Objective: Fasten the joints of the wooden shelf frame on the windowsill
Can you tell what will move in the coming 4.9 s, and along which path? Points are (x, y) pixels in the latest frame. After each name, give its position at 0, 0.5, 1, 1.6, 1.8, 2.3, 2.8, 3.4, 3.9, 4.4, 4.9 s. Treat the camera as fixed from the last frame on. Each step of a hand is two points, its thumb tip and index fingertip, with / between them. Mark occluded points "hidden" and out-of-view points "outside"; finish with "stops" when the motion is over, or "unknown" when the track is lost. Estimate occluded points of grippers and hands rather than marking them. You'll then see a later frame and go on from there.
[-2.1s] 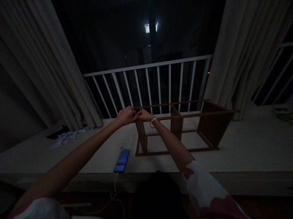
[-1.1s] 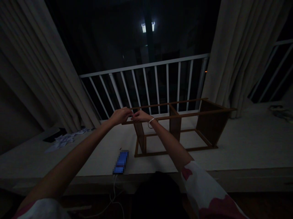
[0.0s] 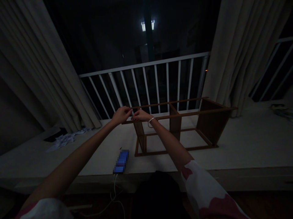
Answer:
left hand: (132, 111)/(132, 113) (131, 115)/(131, 116) (134, 114)/(136, 112) (132, 114)/(134, 115) (134, 113)/(133, 114) (132, 112)/(130, 113) (131, 114)/(130, 114) (134, 114)/(132, 115) (130, 117)/(133, 117) (132, 113)/(132, 115) (134, 111)/(131, 116)

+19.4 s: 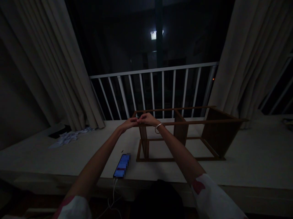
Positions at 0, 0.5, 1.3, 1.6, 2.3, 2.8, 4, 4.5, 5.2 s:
left hand: (140, 123)/(140, 123) (140, 123)/(139, 122) (140, 122)/(140, 121) (140, 123)/(140, 122) (139, 123)/(140, 122) (138, 121)/(139, 122) (136, 117)/(136, 123) (139, 116)/(137, 123) (139, 121)/(140, 120)

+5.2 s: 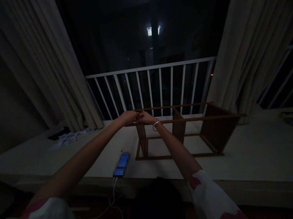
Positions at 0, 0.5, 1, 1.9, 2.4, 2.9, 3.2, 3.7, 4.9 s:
left hand: (136, 120)/(137, 119) (138, 115)/(134, 117) (138, 118)/(136, 121) (138, 115)/(133, 116) (137, 118)/(134, 117) (139, 120)/(135, 117) (139, 117)/(135, 118) (138, 117)/(135, 118) (134, 127)/(136, 124)

